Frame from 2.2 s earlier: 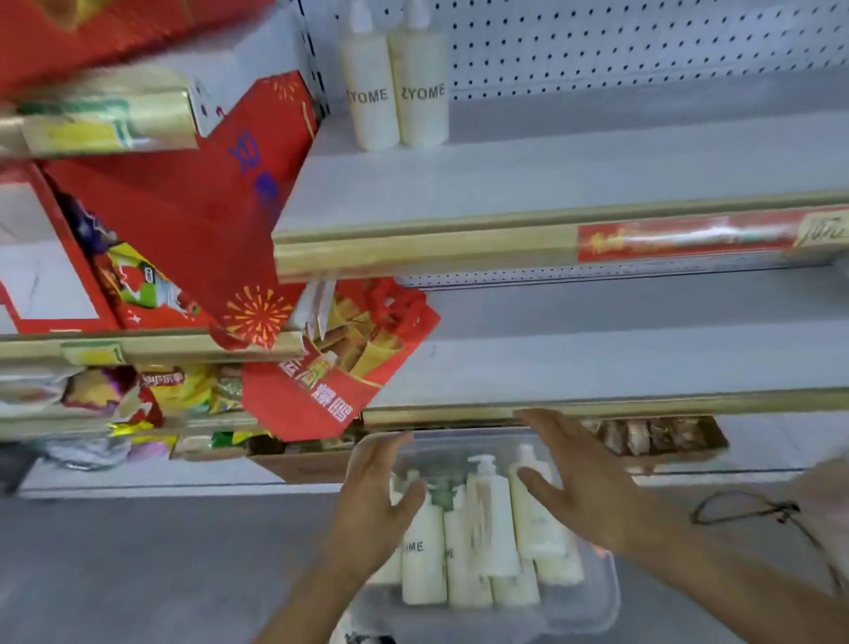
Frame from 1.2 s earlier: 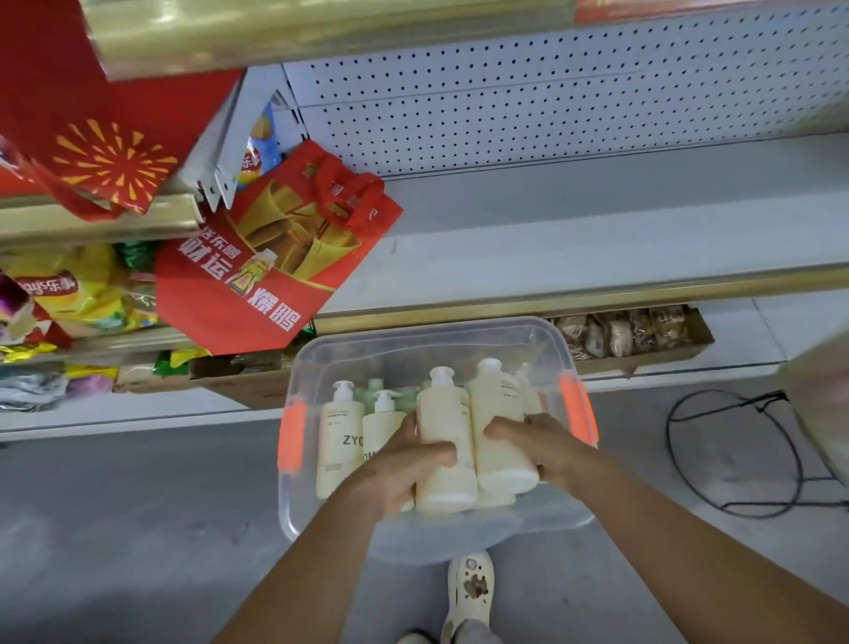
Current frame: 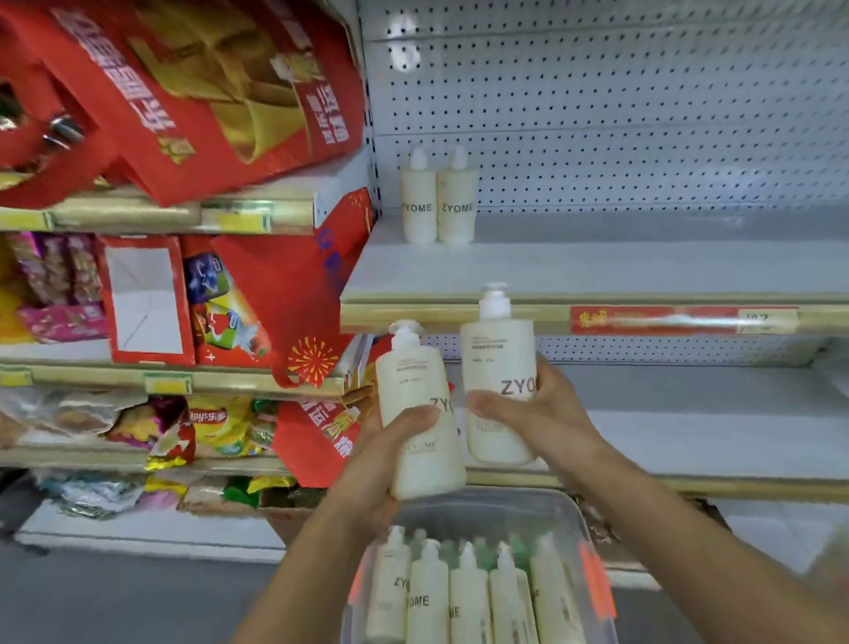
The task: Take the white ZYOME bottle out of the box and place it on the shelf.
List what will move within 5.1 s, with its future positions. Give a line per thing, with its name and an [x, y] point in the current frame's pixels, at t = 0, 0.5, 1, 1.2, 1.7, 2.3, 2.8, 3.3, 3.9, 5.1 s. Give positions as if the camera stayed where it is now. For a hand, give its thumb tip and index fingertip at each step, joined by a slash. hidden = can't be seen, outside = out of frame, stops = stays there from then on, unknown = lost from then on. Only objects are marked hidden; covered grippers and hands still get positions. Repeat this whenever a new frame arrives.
white ZYOME pump bottle: [499, 382] [529, 216] [514, 220] [506, 207] [497, 195] [492, 179] stops
white ZYOME pump bottle: [418, 416] [446, 286] [434, 269] [432, 264] [419, 265] [447, 273] [417, 237] [388, 239] [392, 233] [392, 233]
left hand: [451, 427]/[435, 400] [482, 268]/[461, 270] [458, 245]/[452, 254] [452, 238]/[447, 247] [437, 233]/[434, 243] [461, 233]/[465, 246] [451, 229]/[422, 195] [418, 234]/[391, 204] [396, 271]/[375, 243] [425, 543]/[420, 535]
right hand: [465, 406]/[489, 365] [498, 233]/[535, 198] [493, 250]/[523, 223] [487, 235]/[514, 212] [482, 226]/[504, 204] [434, 192]/[424, 208] [430, 182]/[442, 152] [475, 252]/[467, 235] [456, 292]/[451, 267] [468, 565]/[477, 549]

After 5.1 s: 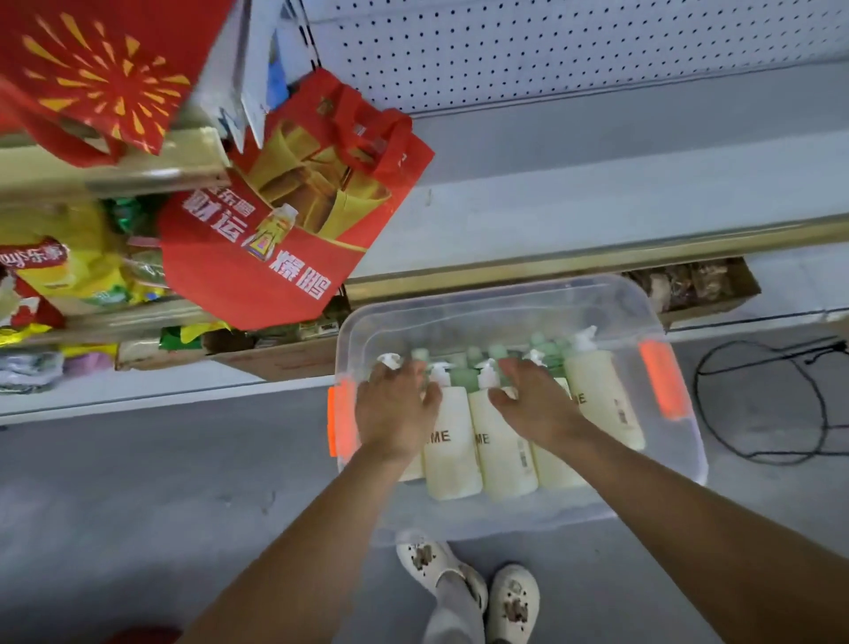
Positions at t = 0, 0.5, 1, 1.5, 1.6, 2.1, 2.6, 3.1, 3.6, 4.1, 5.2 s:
white ZYOME pump bottle: [503, 445] [504, 440] [502, 440] [549, 419] [573, 402] hidden hidden outside outside outside outside
white ZYOME pump bottle: [450, 441] [449, 446] [444, 446] [436, 428] [435, 421] [353, 263] outside outside outside outside outside
left hand: [431, 377]/[421, 365] [456, 372]/[448, 390] [437, 380]/[442, 375] [410, 313]/[417, 326] [406, 281]/[422, 318] outside unknown
right hand: [493, 390]/[499, 366] [482, 375]/[486, 376] [480, 381]/[483, 381] [529, 295]/[510, 313] [554, 239]/[527, 263] unknown

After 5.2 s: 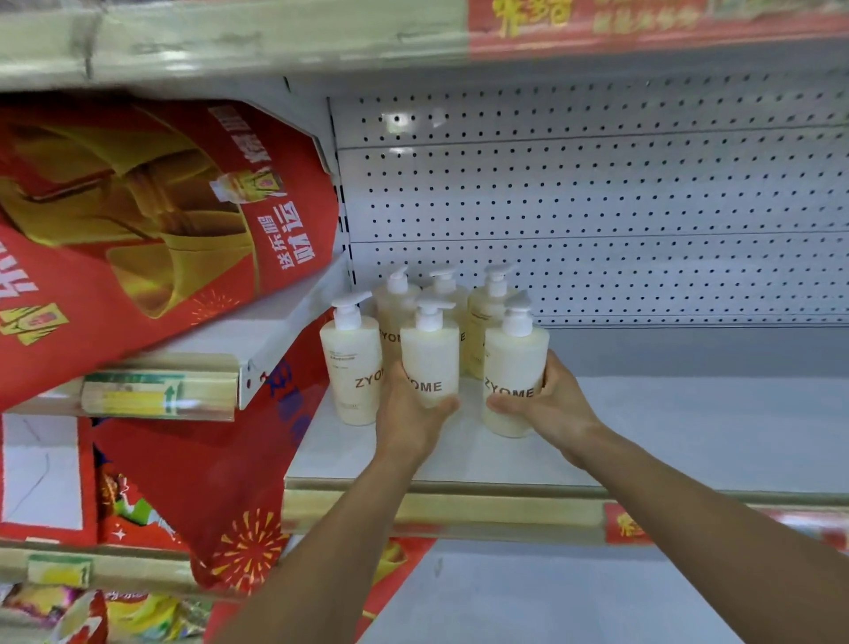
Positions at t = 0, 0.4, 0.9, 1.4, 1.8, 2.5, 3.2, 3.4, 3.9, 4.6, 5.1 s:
white ZYOME pump bottle: outside outside outside outside outside outside outside outside outside outside [274, 442]
white ZYOME pump bottle: outside outside outside outside outside outside outside outside outside outside [236, 638]
left hand: [461, 401]/[416, 365] [465, 392]/[418, 359] [465, 420]/[423, 380] outside outside outside outside outside outside outside outside/[222, 579]
right hand: [487, 402]/[513, 356] [484, 392]/[509, 345] [505, 430]/[525, 390] outside outside outside outside outside outside outside/[359, 586] [292, 434]/[329, 379]

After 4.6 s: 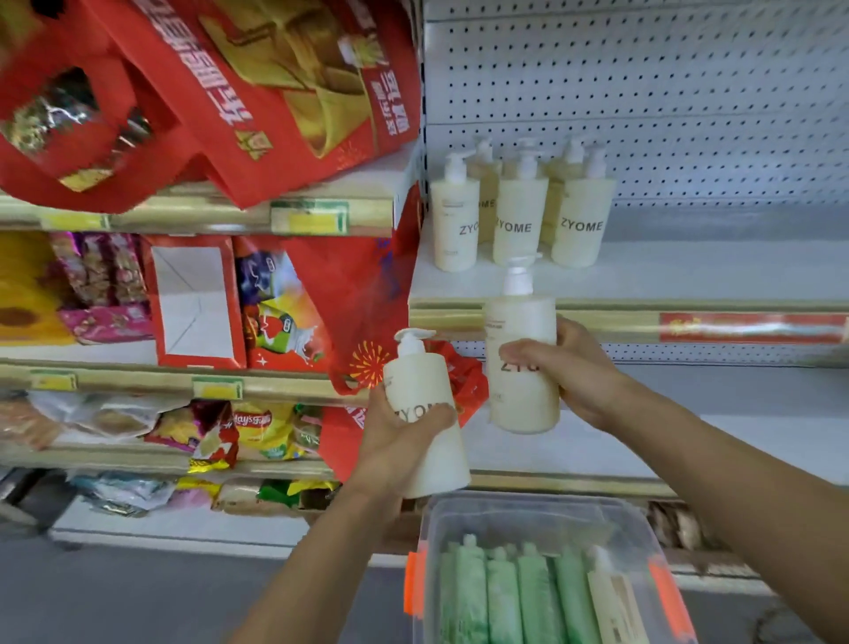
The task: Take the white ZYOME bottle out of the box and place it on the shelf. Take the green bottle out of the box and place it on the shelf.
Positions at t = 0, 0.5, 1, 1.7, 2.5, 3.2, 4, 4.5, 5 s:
white ZYOME pump bottle: [521, 359] [451, 230] [445, 236] [448, 227] [450, 226] [452, 233] stops
white ZYOME pump bottle: [426, 420] [392, 376] [384, 369] [468, 338] [531, 217] [526, 234] stops
left hand: [457, 412]/[415, 383] [422, 370]/[390, 344] [414, 362]/[381, 339] [506, 353]/[467, 289] [480, 256]/[429, 214] [479, 271]/[443, 227] [497, 557]/[488, 528] [490, 612]/[453, 579] [489, 616]/[448, 579]
right hand: [503, 358]/[501, 333] [435, 244]/[454, 209] [430, 245]/[457, 208] [447, 327]/[465, 292] [512, 214]/[542, 169] [528, 230]/[559, 169] [615, 572]/[619, 548] [603, 628]/[637, 596] [594, 625]/[629, 605]

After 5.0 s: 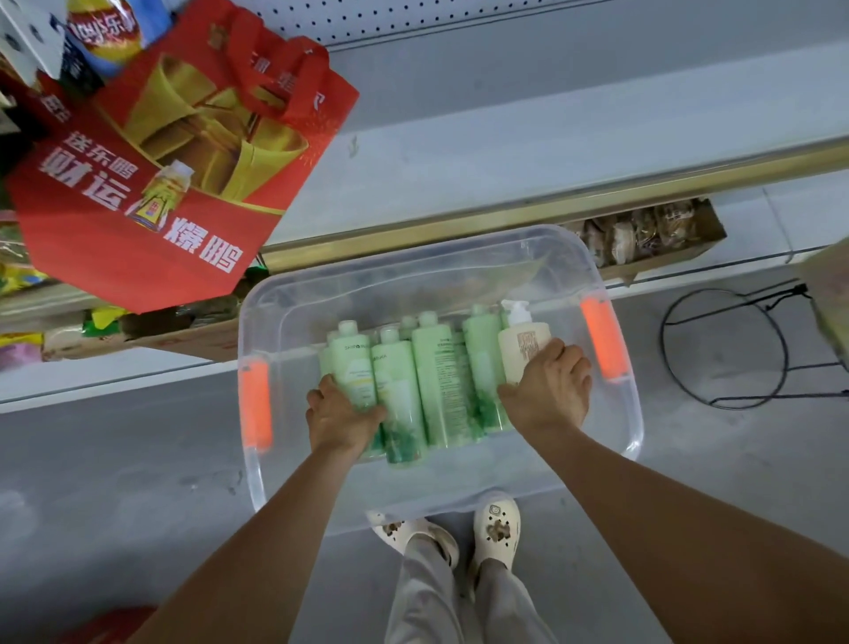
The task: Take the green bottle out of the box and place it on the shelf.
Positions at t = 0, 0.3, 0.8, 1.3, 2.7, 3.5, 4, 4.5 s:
white ZYOME pump bottle: [525, 353] [482, 367] [491, 382] [520, 317] hidden hidden hidden hidden
green capped bottle: [354, 378] [356, 390] [363, 399] [264, 391] hidden hidden hidden hidden
left hand: [383, 409]/[330, 381] [379, 394]/[347, 392] [369, 410]/[371, 400] [330, 328]/[307, 336] unknown
right hand: [510, 388]/[553, 356] [465, 400]/[508, 364] [471, 387]/[472, 357] [474, 293]/[442, 278] unknown

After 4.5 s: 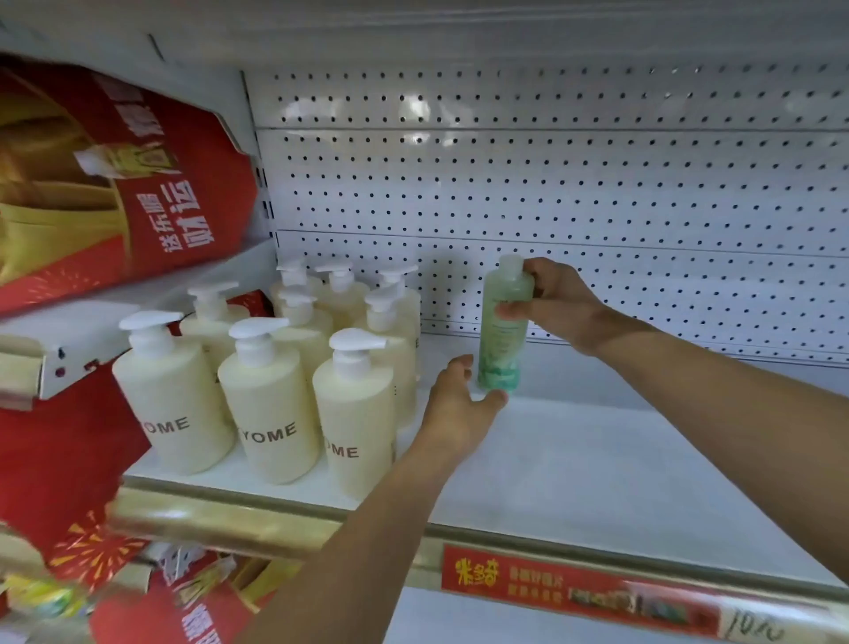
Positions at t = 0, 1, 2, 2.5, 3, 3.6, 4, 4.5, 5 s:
green capped bottle: outside outside outside outside outside outside outside [585, 386] [559, 335]
green capped bottle: outside outside outside outside outside outside outside [476, 523] [495, 466]
left hand: [501, 386]/[469, 352] outside/[417, 581] outside outside outside outside outside [530, 505]/[504, 494] [541, 435]/[520, 432]
right hand: [499, 315]/[506, 282] outside/[524, 560] outside outside outside outside outside/[464, 607] [562, 399]/[573, 357] [543, 350]/[553, 323]

